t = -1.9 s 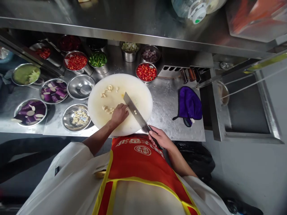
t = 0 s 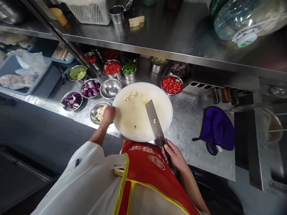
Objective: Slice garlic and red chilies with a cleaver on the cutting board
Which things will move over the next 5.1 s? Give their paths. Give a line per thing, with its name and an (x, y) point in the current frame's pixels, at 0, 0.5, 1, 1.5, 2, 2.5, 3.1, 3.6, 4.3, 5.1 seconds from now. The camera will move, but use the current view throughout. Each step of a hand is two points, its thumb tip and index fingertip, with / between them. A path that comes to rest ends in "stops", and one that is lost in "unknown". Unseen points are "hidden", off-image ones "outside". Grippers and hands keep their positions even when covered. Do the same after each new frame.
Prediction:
left hand: (114, 110)/(116, 110) (124, 102)/(125, 100) (139, 115)/(140, 115) (136, 113)/(136, 110) (135, 111)/(135, 112) (142, 120)/(143, 121) (142, 120)/(143, 120) (142, 120)/(143, 120) (141, 121)/(144, 123) (140, 120)/(142, 121)

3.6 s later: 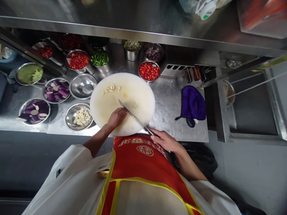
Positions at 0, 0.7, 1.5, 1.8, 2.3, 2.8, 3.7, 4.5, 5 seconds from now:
steel cleaver with black handle: (136, 119) (141, 115) (141, 115) (141, 115) (137, 119) (135, 119) (137, 118) (140, 117) (140, 117)
left hand: (126, 114)/(127, 113) (125, 115)/(128, 117) (124, 115)/(126, 115) (125, 112)/(125, 111) (123, 112)/(123, 111) (123, 111)/(124, 112) (86, 114)/(84, 113) (121, 109)/(121, 108) (120, 110)/(125, 110)
right hand: (150, 136)/(145, 129) (151, 130)/(147, 126) (151, 131)/(147, 127) (151, 130)/(147, 127) (149, 135)/(144, 129) (145, 134)/(141, 129) (150, 134)/(146, 130) stops

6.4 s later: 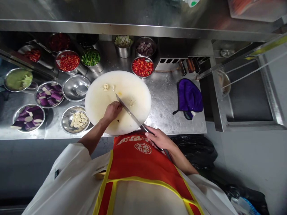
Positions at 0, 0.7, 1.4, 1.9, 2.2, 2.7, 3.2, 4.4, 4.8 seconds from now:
left hand: (120, 107)/(121, 109) (114, 110)/(119, 110) (119, 109)/(119, 110) (118, 106)/(119, 107) (120, 108)/(121, 108) (120, 109)/(122, 110) (122, 109)/(123, 109) (107, 112)/(110, 110) (122, 111)/(124, 112)

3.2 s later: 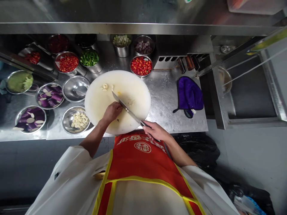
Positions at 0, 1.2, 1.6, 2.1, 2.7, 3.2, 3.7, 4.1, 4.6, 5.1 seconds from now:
left hand: (122, 108)/(122, 109) (107, 111)/(109, 110) (122, 110)/(124, 111) (122, 110)/(124, 112) (119, 113)/(125, 113) (121, 110)/(123, 111) (121, 110)/(123, 111) (108, 109)/(110, 108) (76, 119)/(76, 120) (107, 88)/(107, 88)
right hand: (142, 127)/(139, 126) (146, 128)/(144, 128) (147, 130)/(144, 129) (146, 132)/(142, 131) (147, 130)/(144, 130) (146, 132)/(142, 129) (144, 130)/(140, 128) (148, 129)/(146, 131) (147, 129)/(145, 130) (146, 129)/(144, 130)

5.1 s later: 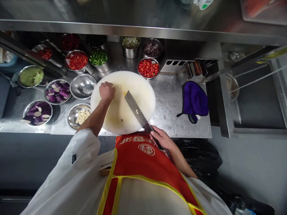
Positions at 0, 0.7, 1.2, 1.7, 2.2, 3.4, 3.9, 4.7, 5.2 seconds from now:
steel cleaver with black handle: (139, 115) (140, 115) (139, 116) (135, 118) (134, 116) (136, 118) (133, 117) (139, 115) (138, 115)
left hand: (113, 87)/(113, 88) (120, 104)/(125, 104) (122, 106)/(123, 107) (122, 107)/(122, 109) (121, 108)/(122, 108) (121, 110)/(121, 109) (121, 110)/(122, 109) (114, 109)/(116, 109) (90, 106)/(90, 107)
right hand: (150, 132)/(148, 132) (150, 131)/(148, 132) (149, 133)/(145, 128) (147, 135)/(143, 127) (143, 128)/(143, 132) (148, 134)/(143, 128) (145, 133)/(141, 128) (151, 130)/(147, 127) (151, 129)/(150, 133)

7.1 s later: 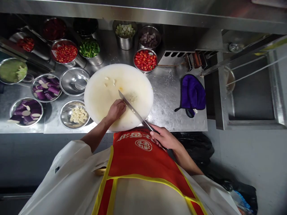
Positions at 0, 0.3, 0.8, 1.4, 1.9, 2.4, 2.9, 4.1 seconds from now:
steel cleaver with black handle: (137, 114) (134, 111) (137, 111) (137, 112) (136, 112) (136, 110) (135, 107) (137, 108)
left hand: (125, 106)/(126, 108) (125, 106)/(126, 108) (121, 108)/(128, 110) (123, 108)/(125, 105) (125, 106)/(126, 106) (126, 106)/(127, 107) (124, 107)/(125, 109) (111, 82)/(113, 83)
right hand: (150, 132)/(145, 125) (146, 127)/(141, 122) (149, 127)/(145, 123) (148, 128)/(144, 122) (149, 129)/(144, 124) (149, 126)/(145, 125) (148, 123)/(147, 124) (147, 123)/(146, 125)

